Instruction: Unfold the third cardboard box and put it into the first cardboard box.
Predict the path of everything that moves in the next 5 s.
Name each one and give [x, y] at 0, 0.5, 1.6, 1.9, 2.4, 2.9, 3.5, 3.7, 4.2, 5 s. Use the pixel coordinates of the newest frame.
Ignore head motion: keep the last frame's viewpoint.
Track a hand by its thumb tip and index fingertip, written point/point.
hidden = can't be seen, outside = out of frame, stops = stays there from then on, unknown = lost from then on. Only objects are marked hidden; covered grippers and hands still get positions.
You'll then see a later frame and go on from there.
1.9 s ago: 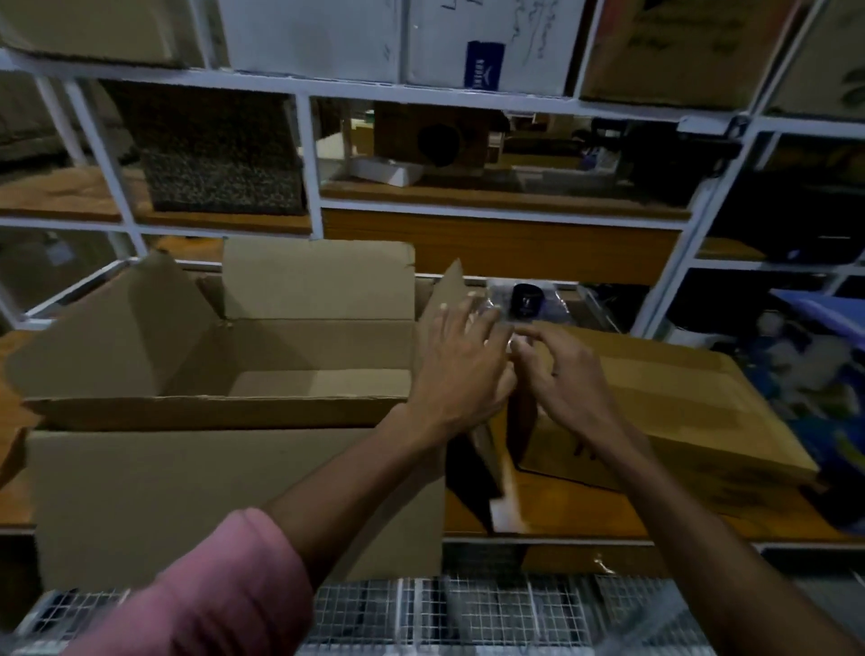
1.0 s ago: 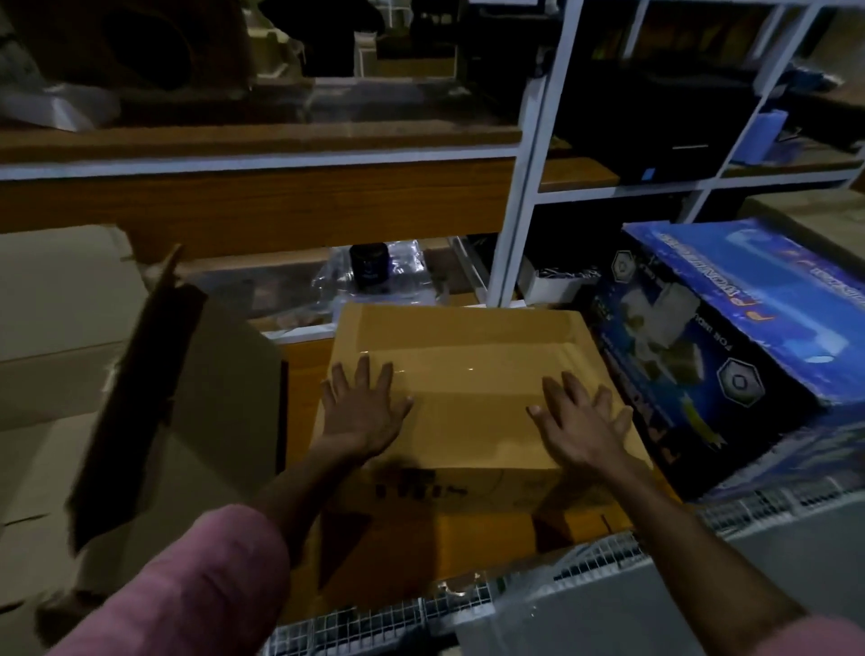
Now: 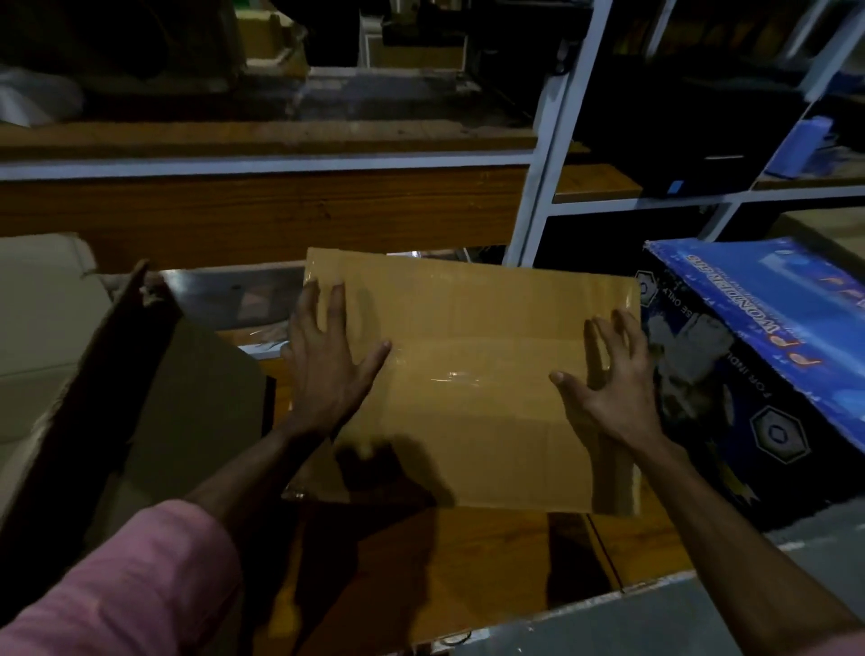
yellow-brown cardboard box: [466, 385] [499, 455] [483, 421] [501, 463] [512, 573] [484, 499] [484, 454] [484, 450] [472, 440] [463, 463]
left hand: [388, 341]/[338, 284] [364, 510]/[324, 451] [404, 312]/[360, 278] [401, 357]/[361, 314] [416, 549]/[376, 468] [438, 552]/[415, 498] [447, 529]/[424, 492] [437, 493]/[421, 472] [402, 461]/[374, 432] [433, 356]/[413, 364]
right hand: [554, 372]/[595, 318] [599, 504]/[650, 442] [518, 324]/[536, 292] [537, 367]/[560, 313] [554, 548]/[579, 469] [539, 524]/[537, 477] [492, 466]/[503, 433] [475, 458]/[492, 437] [475, 447]/[486, 426] [473, 349]/[494, 383]

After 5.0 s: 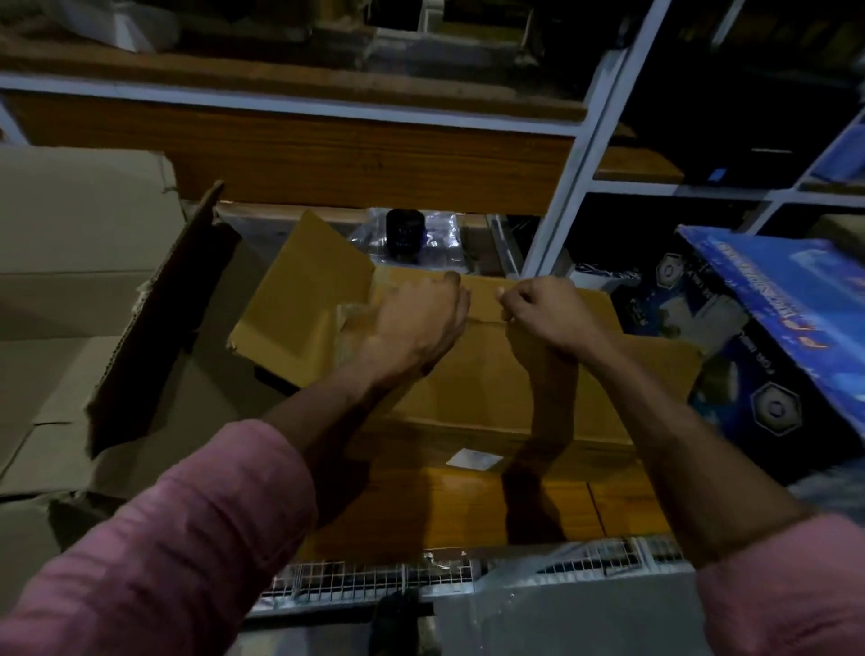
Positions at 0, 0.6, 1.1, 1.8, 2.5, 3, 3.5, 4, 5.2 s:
yellow-brown cardboard box: [480, 372] [473, 401] [444, 396] [446, 407] [448, 403] [462, 419] [471, 421] [465, 386] [479, 407]
left hand: [464, 287]/[444, 295] [454, 435]/[437, 431] [405, 452]/[394, 442] [465, 442]/[445, 443] [464, 446]/[442, 447] [483, 463]/[464, 457] [479, 423]/[456, 375] [459, 328]/[449, 273] [417, 465]/[383, 448]
right hand: [500, 289]/[514, 322] [473, 441]/[485, 439] [436, 458]/[443, 454] [554, 412]/[573, 373] [592, 430]/[608, 386] [620, 449]/[631, 408] [505, 422]/[503, 391] [489, 317]/[499, 276] [563, 496]/[564, 470]

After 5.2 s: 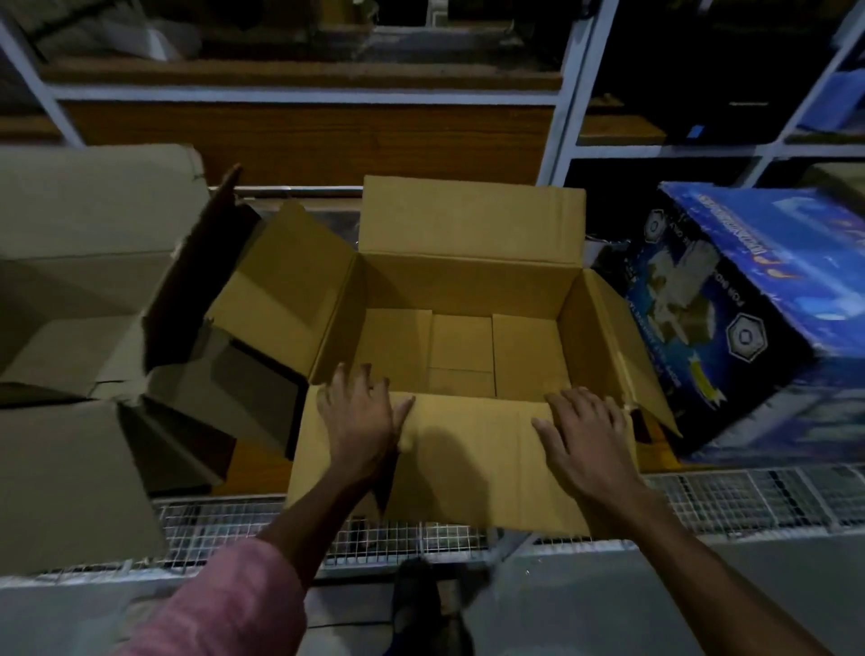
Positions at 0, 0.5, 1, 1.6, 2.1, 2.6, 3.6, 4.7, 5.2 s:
yellow-brown cardboard box: [466, 345] [466, 352] [460, 324] [459, 242] [84, 90] outside outside outside outside
left hand: [411, 394]/[384, 386] [397, 427]/[360, 391] [378, 393]/[347, 375] [300, 339]/[246, 293] outside outside outside outside outside
right hand: [541, 416]/[548, 402] [543, 456]/[570, 394] [554, 420]/[586, 394] [608, 384]/[663, 328] [386, 286]/[475, 194] outside outside outside outside/[62, 347]

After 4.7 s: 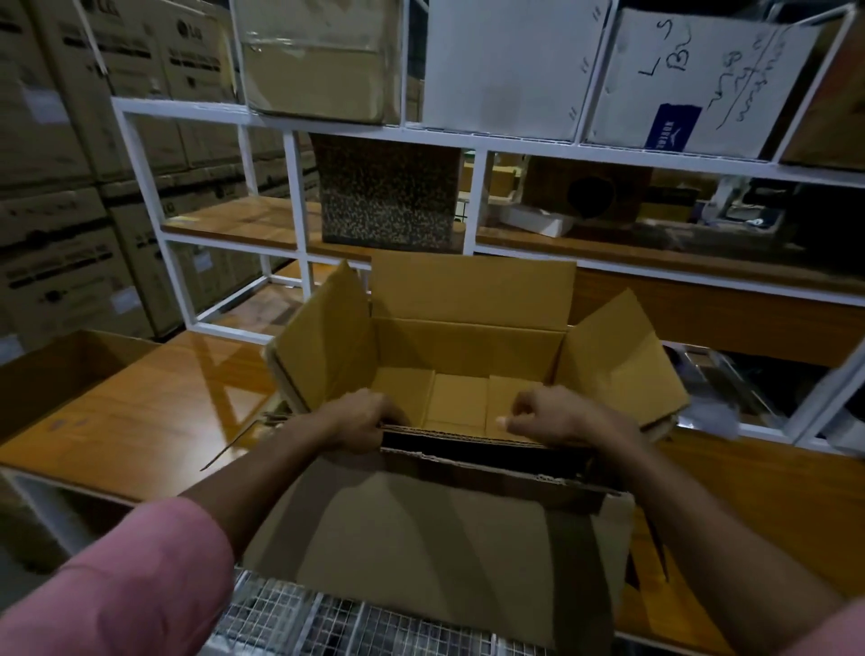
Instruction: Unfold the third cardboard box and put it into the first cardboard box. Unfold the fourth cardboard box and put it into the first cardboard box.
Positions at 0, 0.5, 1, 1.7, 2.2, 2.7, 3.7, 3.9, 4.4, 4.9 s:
yellow-brown cardboard box: [462, 379] [465, 397] [497, 410] [504, 413] [447, 380] stops
left hand: [393, 434]/[411, 427] [404, 441]/[433, 435] [453, 449]/[475, 448] [500, 435]/[524, 429] [759, 443]/[762, 395] outside outside outside outside outside
right hand: [498, 417]/[519, 418] [526, 437]/[561, 448] [578, 464]/[602, 479] [567, 440]/[585, 459] [758, 435]/[763, 400] outside outside outside outside outside

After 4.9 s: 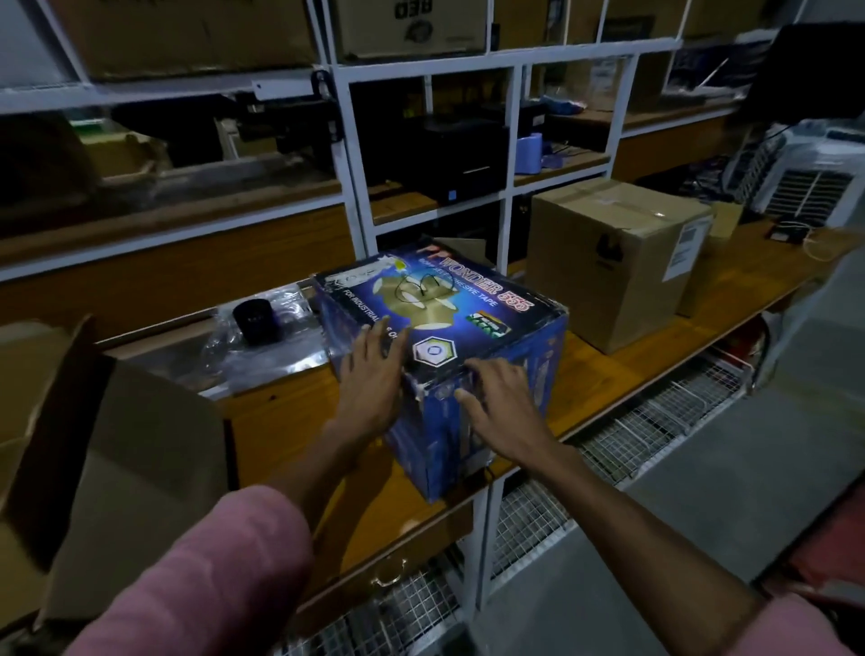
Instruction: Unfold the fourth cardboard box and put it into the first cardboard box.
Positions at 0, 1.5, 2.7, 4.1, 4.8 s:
blue printed tape carton: [439, 358] [404, 367] [394, 373] [421, 371] [424, 363]
left hand: [404, 388]/[405, 327] [371, 315]/[369, 310] [370, 425]/[346, 384] [296, 350]/[276, 347] [307, 283]/[289, 290]
right hand: [459, 389]/[468, 364] [459, 310]/[470, 329] [461, 427]/[451, 391] [383, 337]/[394, 326] [344, 246]/[370, 264]

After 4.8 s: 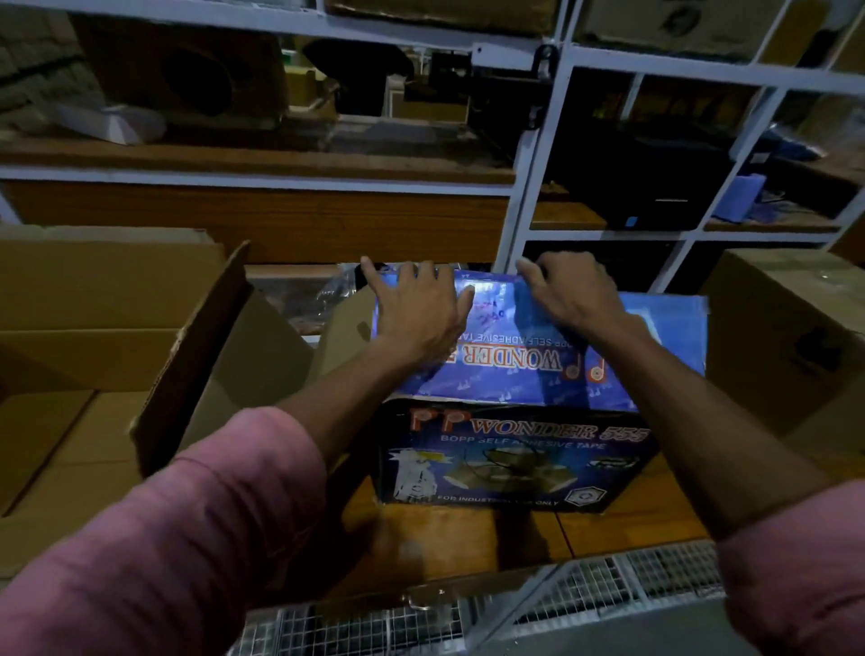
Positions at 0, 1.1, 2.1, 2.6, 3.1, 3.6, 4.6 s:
blue printed tape carton: [527, 392] [502, 399] [521, 403] [539, 458] [550, 475] [503, 432] [496, 430]
left hand: [467, 285]/[440, 283] [513, 410]/[493, 411] [535, 429]/[526, 402] [555, 479]/[541, 465] [567, 453]/[539, 483] [512, 351]/[505, 280] [486, 339]/[475, 286]
right hand: [523, 257]/[538, 284] [542, 382]/[568, 347] [578, 420]/[579, 412] [618, 476]/[599, 460] [633, 438]/[609, 457] [538, 378]/[545, 336] [523, 330]/[520, 294]

